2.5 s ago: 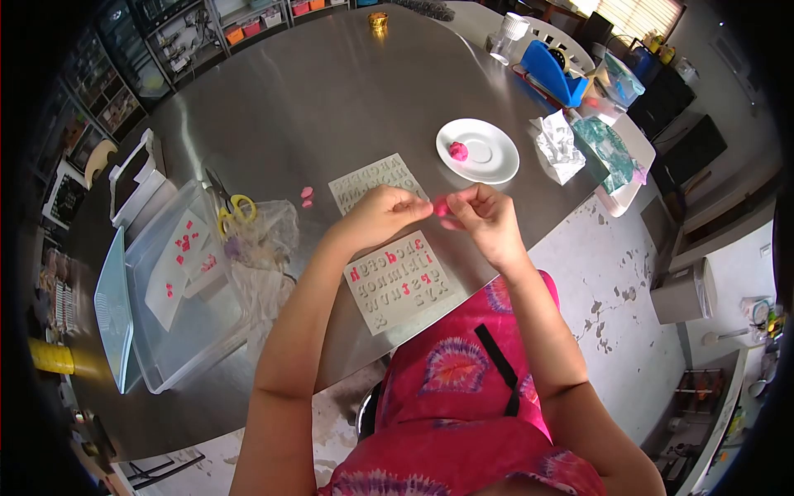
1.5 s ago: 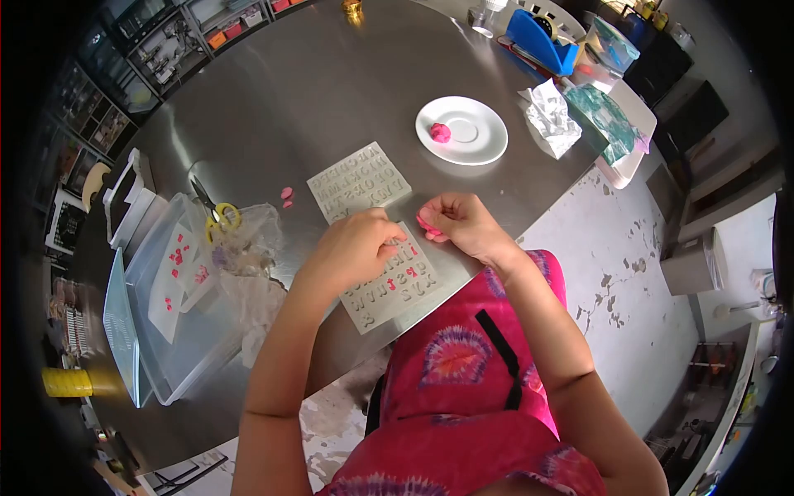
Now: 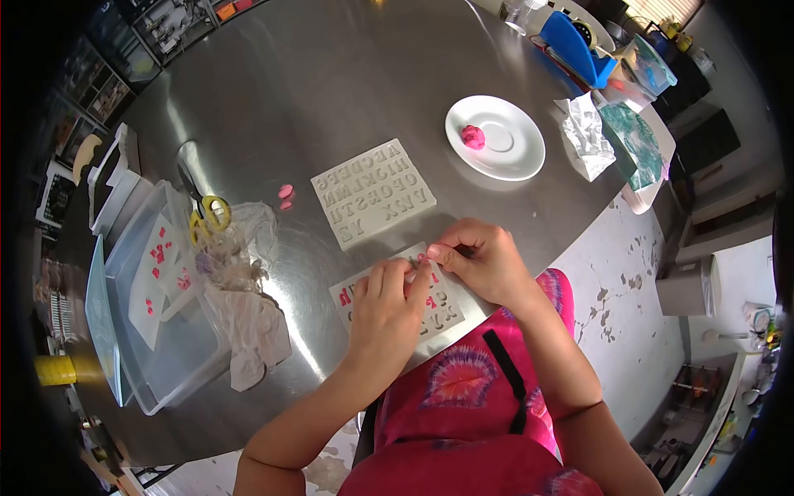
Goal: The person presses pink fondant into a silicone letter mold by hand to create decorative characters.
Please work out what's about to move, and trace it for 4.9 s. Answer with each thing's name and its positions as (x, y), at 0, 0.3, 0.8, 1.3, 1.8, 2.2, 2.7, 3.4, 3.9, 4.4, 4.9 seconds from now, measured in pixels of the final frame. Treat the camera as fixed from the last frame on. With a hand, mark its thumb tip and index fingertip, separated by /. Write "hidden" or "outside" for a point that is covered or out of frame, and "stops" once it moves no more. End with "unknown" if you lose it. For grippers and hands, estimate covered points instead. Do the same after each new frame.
pink fondant lump: hidden hidden (450, 234) (446, 240) (444, 260) (441, 244) (446, 242) (451, 240) (441, 257) (437, 249) (428, 251)
left hand: (416, 298)/(423, 268) (414, 299)/(422, 269) (413, 298)/(426, 267) (413, 301)/(423, 269) (404, 299)/(418, 273) (403, 294)/(415, 266) (404, 290)/(419, 268) (405, 280)/(419, 262) (403, 287)/(424, 264) (408, 287)/(423, 266) (406, 272)/(412, 256)
right hand: (433, 250)/(440, 252) (436, 256)/(438, 250) (431, 255)/(437, 253) (429, 257)/(437, 252) (433, 262)/(434, 258) (427, 260)/(432, 251) (438, 259)/(438, 257) (435, 249)/(435, 242) (444, 265)/(437, 249) (435, 258)/(433, 244) (433, 260)/(428, 245)

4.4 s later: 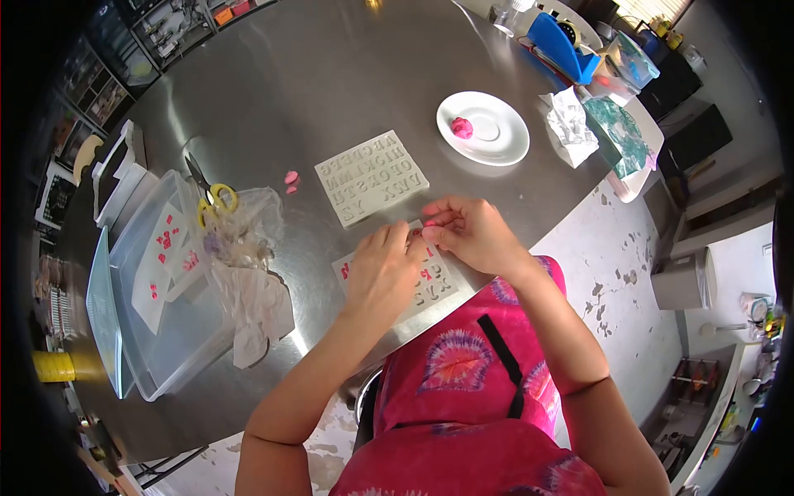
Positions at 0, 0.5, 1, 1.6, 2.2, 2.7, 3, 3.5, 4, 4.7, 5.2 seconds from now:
pink fondant lump: (431, 224) (422, 226) (413, 236) (414, 237) (409, 237) (385, 227) (390, 234) stops
left hand: (405, 261)/(417, 241) (402, 246)/(407, 230) (411, 243)/(407, 235) (416, 245)/(411, 231) (412, 242)/(409, 236) (389, 230)/(384, 218) (395, 236)/(394, 228) stops
right hand: (429, 232)/(426, 221) (427, 234)/(422, 221) (434, 228)/(426, 211) (425, 235)/(431, 228) (428, 240)/(429, 233) (427, 240)/(433, 234) (431, 238)/(433, 235) (423, 234)/(428, 231) (429, 239)/(437, 236) (419, 237)/(425, 233) (425, 239)/(423, 238)

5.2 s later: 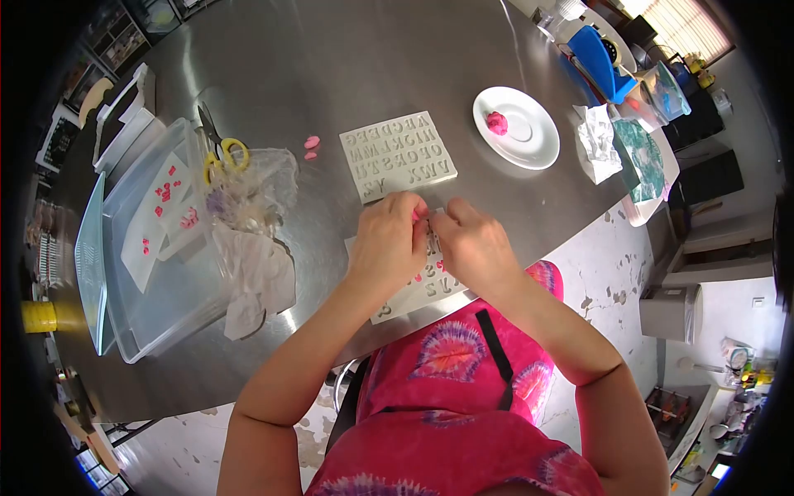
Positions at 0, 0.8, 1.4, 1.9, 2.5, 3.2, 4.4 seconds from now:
right hand: (447, 230)/(446, 229) (442, 224)/(452, 228) (447, 217)/(456, 221) (445, 226)/(453, 227) (446, 222)/(452, 223) (440, 219)/(452, 223) (441, 215)/(450, 216)

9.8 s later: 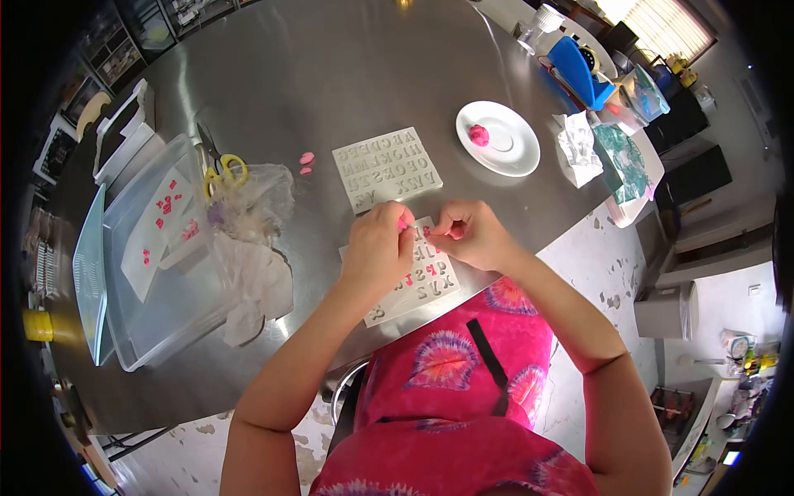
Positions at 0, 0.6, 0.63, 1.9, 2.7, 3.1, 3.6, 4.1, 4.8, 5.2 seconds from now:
right hand: (435, 239)/(440, 236) (437, 246)/(426, 239) (438, 246)/(427, 239) (431, 226)/(445, 230) (429, 221)/(442, 228) (432, 225)/(444, 228) (431, 231)/(445, 234) (434, 231)/(445, 231) (437, 236)/(447, 236) (443, 244)/(433, 236)

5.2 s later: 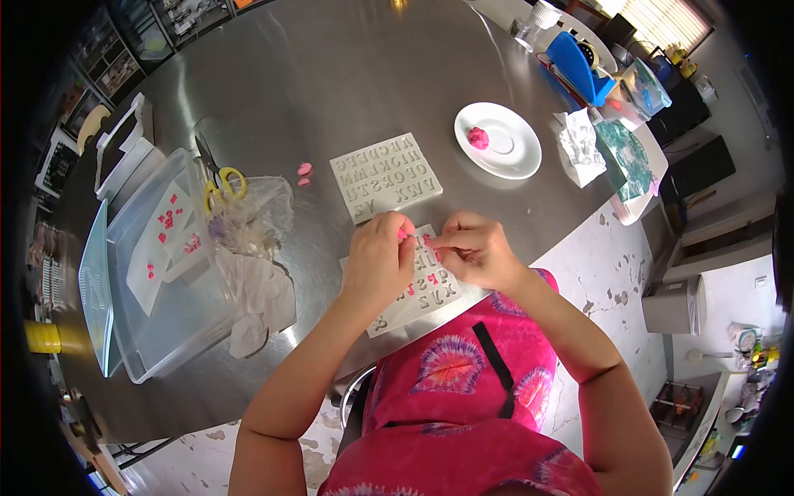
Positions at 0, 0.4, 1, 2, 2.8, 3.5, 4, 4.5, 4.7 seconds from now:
pink fondant lump: (403, 232) (404, 232) (404, 233) (402, 233) (397, 231) (391, 221) (413, 238) (427, 260) (413, 261)
left hand: (410, 240)/(405, 230) (411, 239)/(405, 230) (411, 239)/(405, 230) (412, 237)/(405, 227) (409, 240)/(403, 228) (395, 220)/(397, 204) (415, 240)/(416, 214) (421, 255)/(430, 254) (411, 251)/(420, 253)
right hand: (444, 252)/(433, 245) (437, 241)/(438, 237) (431, 242)/(441, 241) (429, 229)/(438, 229) (429, 228)/(445, 233) (429, 237)/(441, 232) (426, 257)/(420, 237) (425, 244)/(425, 249) (420, 240)/(418, 230)

